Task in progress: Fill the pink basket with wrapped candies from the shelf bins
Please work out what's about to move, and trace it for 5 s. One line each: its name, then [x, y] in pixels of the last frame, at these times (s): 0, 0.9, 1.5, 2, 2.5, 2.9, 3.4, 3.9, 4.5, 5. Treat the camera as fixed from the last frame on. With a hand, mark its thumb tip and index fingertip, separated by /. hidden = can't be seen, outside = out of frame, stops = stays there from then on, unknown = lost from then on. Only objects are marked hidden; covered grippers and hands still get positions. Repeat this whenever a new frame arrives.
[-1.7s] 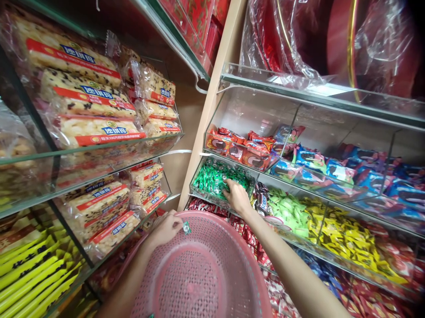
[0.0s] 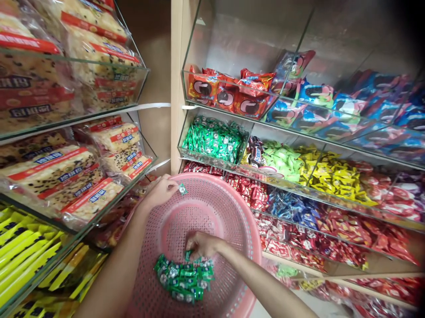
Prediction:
pink plastic basket: [193, 244] [192, 243] [194, 244] [192, 240] [192, 236] [192, 236] [192, 234] [192, 231] [193, 226] [197, 222]
small green and white wrapped candy: [183, 189] [182, 190] [181, 190] [181, 189] [181, 189] [182, 190] [181, 190] [182, 189] [184, 186] [267, 153]
green wrapped candy: [188, 255] [193, 265] hidden hidden hidden hidden hidden hidden hidden hidden
right hand: [191, 264]/[187, 256] [199, 278]/[193, 265] unknown

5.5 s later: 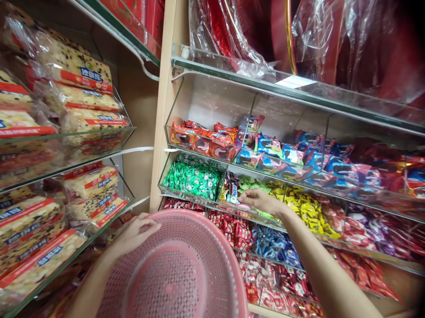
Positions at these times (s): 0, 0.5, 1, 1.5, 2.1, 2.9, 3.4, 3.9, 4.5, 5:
right hand: [239, 199]/[242, 205] [240, 201]/[248, 207] [242, 194]/[250, 201] [179, 180]/[189, 174] [185, 182]/[189, 173] [186, 180]/[190, 170] [188, 181]/[190, 173] [193, 174]/[195, 172] [195, 172]/[200, 171] [195, 170]/[201, 170]

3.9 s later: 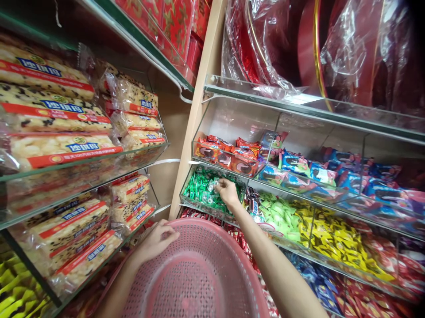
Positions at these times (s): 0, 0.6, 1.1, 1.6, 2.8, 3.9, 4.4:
pink plastic basket: [189, 283] [189, 284] [189, 287] [186, 317] outside [185, 312] [184, 312]
small bunch of green and silver candies: [215, 185] [216, 185] [218, 183] [173, 297] hidden hidden hidden
green wrapped candy: hidden hidden hidden hidden hidden [198, 267] [190, 281]
right hand: [214, 185]/[215, 183] [216, 184]/[220, 183] [218, 182]/[222, 182] [172, 297]/[174, 291] unknown

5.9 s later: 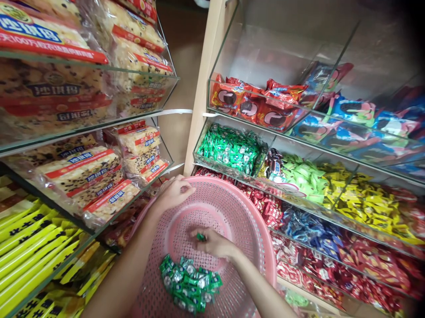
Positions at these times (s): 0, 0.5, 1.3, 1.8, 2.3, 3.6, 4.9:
pink plastic basket: [201, 247] [200, 248] [200, 247] [200, 248] [203, 239] [202, 232] [202, 224]
green wrapped candy: [201, 237] [196, 256] hidden hidden hidden hidden hidden
right hand: [193, 249]/[188, 240] [201, 268]/[191, 259] [198, 255]/[190, 258] unknown

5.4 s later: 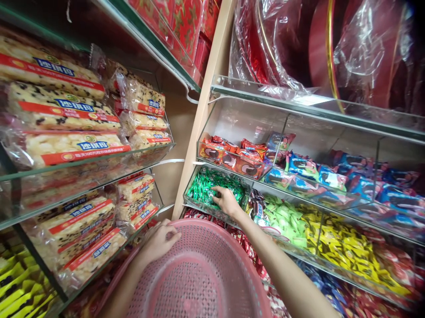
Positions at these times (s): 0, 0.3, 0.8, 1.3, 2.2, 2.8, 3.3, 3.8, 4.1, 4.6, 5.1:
pink plastic basket: [190, 281] [190, 282] [190, 282] [190, 285] [191, 289] [191, 299] [189, 297] [191, 287] [190, 285] stops
green wrapped candy: hidden hidden hidden hidden [218, 187] [165, 305] outside hidden hidden hidden hidden
right hand: [213, 197]/[210, 189] [219, 191]/[216, 182] [215, 194]/[213, 187] [215, 194]/[210, 188] [219, 189]/[216, 184] [164, 313]/[160, 306] outside [161, 314]/[162, 303] [209, 201]/[203, 198] [214, 195]/[206, 191] [212, 192]/[213, 191]

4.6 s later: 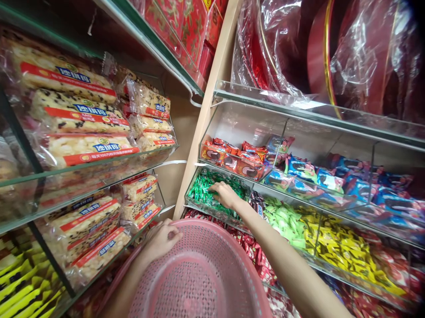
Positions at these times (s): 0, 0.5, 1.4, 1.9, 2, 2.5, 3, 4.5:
right hand: [215, 196]/[207, 192] [213, 193]/[214, 192] [209, 198]/[208, 194] [220, 202]/[217, 197] [220, 205]/[217, 195] [222, 205]/[219, 199] [226, 204]/[217, 192] [222, 199]/[224, 199]

